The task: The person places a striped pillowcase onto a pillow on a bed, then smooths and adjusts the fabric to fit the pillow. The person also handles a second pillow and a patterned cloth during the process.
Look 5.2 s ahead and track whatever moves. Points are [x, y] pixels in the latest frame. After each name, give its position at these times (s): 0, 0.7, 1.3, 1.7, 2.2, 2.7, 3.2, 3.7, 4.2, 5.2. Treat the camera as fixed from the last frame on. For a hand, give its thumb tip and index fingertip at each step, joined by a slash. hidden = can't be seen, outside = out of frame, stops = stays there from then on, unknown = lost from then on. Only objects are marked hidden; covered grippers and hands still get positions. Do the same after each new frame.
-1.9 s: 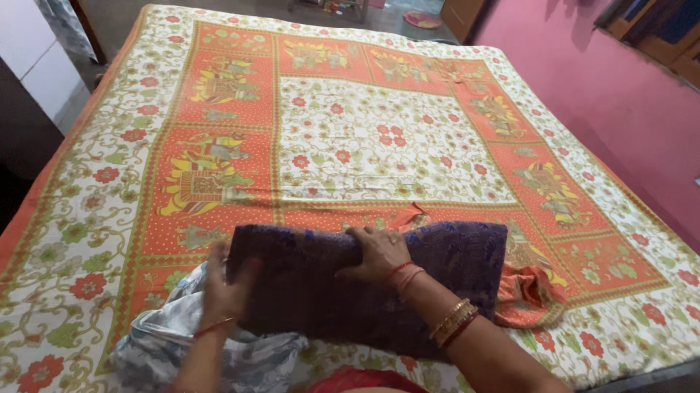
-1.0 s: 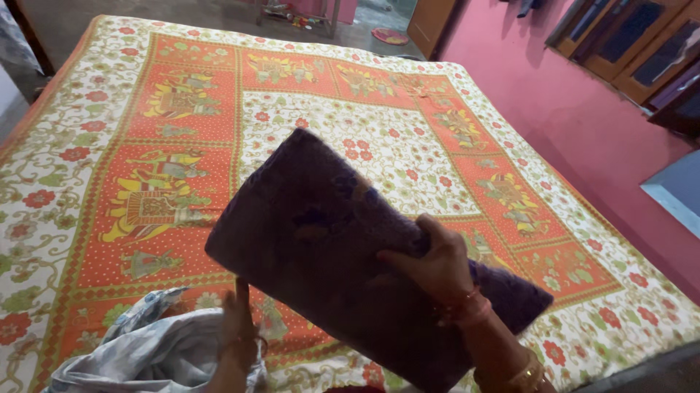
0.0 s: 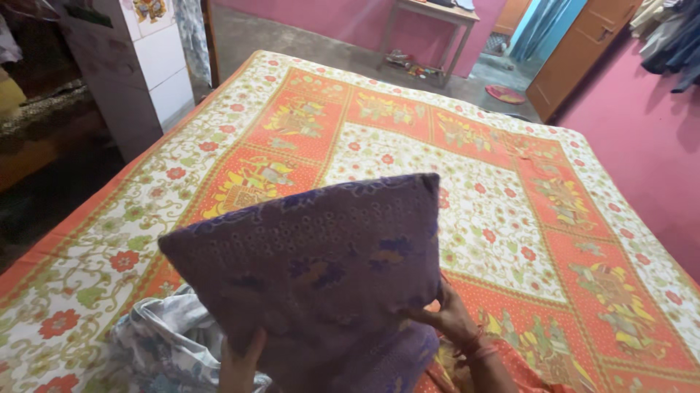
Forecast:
purple leaf-patterned pillow: [334, 306] [329, 295] [336, 318] [330, 284] [303, 296] stops
white and blue floral pillowcase: [175, 344] [175, 344] [175, 344] [175, 344] [175, 344] [159, 347] outside outside hidden outside
left hand: [266, 336]/[250, 316] [264, 326]/[257, 327] [277, 360]/[271, 366] [276, 302]/[268, 299] [243, 300]/[244, 297] [176, 291]/[173, 282] [3, 299]/outside outside outside outside
right hand: [409, 312]/[414, 272] [399, 249]/[421, 234] [385, 278]/[407, 262] [397, 236]/[413, 219] [259, 349]/[255, 329] [224, 383]/[248, 369] [68, 163]/[41, 162] outside outside outside

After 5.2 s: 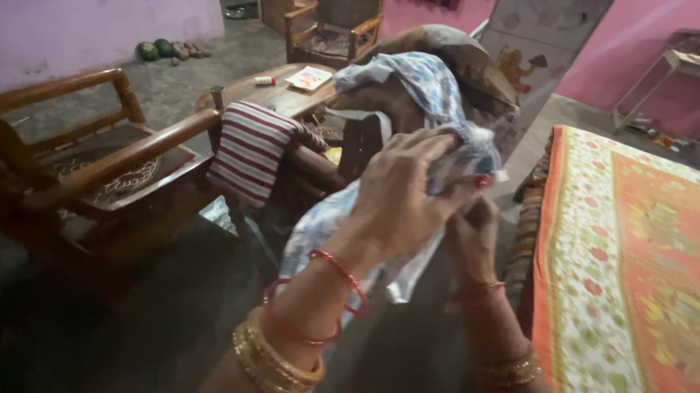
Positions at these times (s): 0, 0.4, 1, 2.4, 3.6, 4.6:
white and blue floral pillowcase: [350, 224] [461, 141] [402, 132] [444, 139] hidden hidden
maroon and white striped pillow: [252, 151] [252, 151] [252, 151] [260, 169] [406, 302] hidden
left hand: [477, 185]/[458, 136] [419, 94]/[410, 56] [315, 41]/[309, 28] [240, 157]/[228, 149] [412, 192]/[420, 188] unknown
right hand: [449, 191]/[449, 180] [523, 75]/[535, 58] [373, 70]/[377, 61] [282, 144]/[289, 168] outside unknown

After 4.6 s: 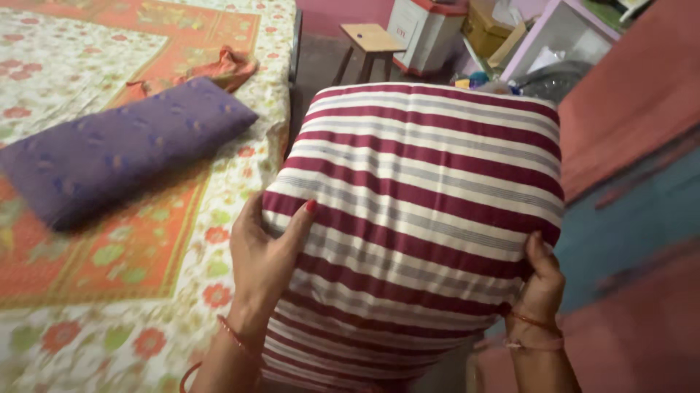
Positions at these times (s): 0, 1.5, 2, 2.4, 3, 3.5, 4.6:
maroon and white striped pillow: [410, 235] [150, 126] [155, 112] [155, 112] [155, 112] [155, 112] [151, 122]
orange patterned pillowcase: [217, 71] [217, 71] [217, 71] [217, 71] [217, 71] [221, 93] [222, 88]
left hand: [309, 204]/[286, 187] [229, 92]/[212, 89] outside outside/[169, 0] [184, 26]/[174, 35] [191, 35]/[180, 46] [219, 109]/[169, 100]
right hand: [537, 229]/[521, 218] [261, 90]/[245, 83] [248, 4]/outside outside [214, 32]/[205, 32] [217, 76]/[211, 73] [181, 45]/[163, 54]

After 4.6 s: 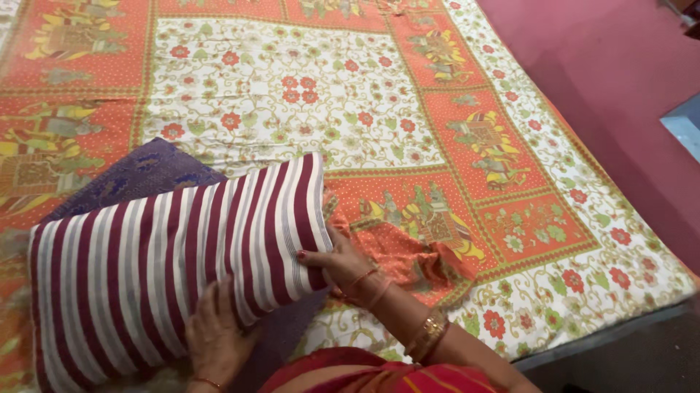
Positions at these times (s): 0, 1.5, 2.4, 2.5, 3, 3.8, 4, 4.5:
maroon and white striped pillow: [180, 267] [196, 308] [198, 300] [204, 298] [191, 307] [262, 282] [265, 259] [272, 244]
left hand: [262, 326]/[225, 270] [117, 319]/[68, 325] [211, 354]/[203, 309] [213, 355]/[204, 312] [239, 331]/[235, 290] [257, 278]/[252, 251] [247, 244]/[239, 211] [249, 246]/[238, 208]
right hand: [300, 255]/[308, 223] [305, 304]/[337, 270] [218, 250]/[242, 219] [218, 253]/[248, 228] [265, 255]/[293, 260] [288, 247]/[292, 219] [246, 249]/[255, 218] [366, 222]/[371, 228]

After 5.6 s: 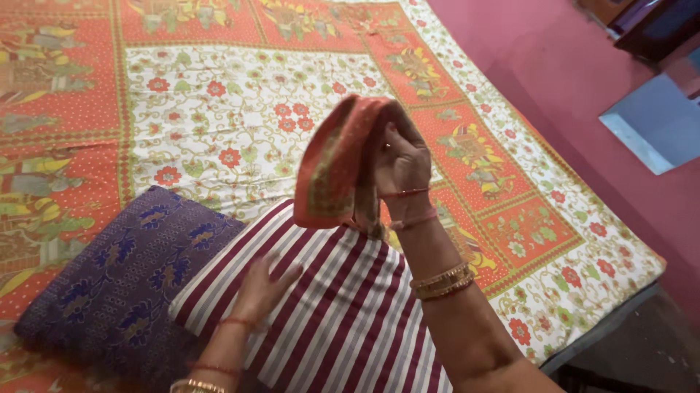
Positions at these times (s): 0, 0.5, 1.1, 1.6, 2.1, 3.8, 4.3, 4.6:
orange patterned pillowcase: [345, 164] [300, 93] [255, 333] [285, 378] [299, 391] outside [164, 228] [160, 231]
left hand: [301, 271]/[275, 254] [348, 201]/[328, 174] [224, 167]/[235, 163] [287, 298]/[253, 243] [231, 244]/[226, 224] outside [173, 287]/[169, 273] [131, 279]/[132, 264]
right hand: [391, 127]/[388, 107] outside [317, 265]/[302, 243] [317, 240]/[311, 244] [331, 222]/[313, 212] outside [311, 198]/[305, 204] [317, 176]/[304, 182]

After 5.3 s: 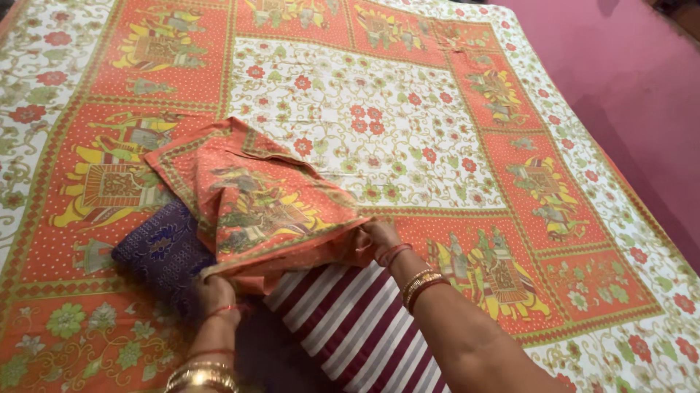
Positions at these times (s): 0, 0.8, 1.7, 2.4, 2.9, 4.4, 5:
orange patterned pillowcase: [262, 207] [241, 157] [243, 213] [210, 216] [171, 236] [228, 181] [224, 194]
left hand: [210, 271]/[218, 271] [206, 233]/[201, 235] [230, 304]/[209, 278] [296, 299]/[256, 252] [295, 297]/[259, 254] [207, 198]/[194, 187] [237, 281]/[217, 274]
right hand: [364, 221]/[359, 224] [391, 173]/[381, 181] [376, 215]/[388, 203] [283, 206]/[280, 200] [218, 322]/[219, 322] [339, 172]/[342, 150] [351, 220]/[351, 215]

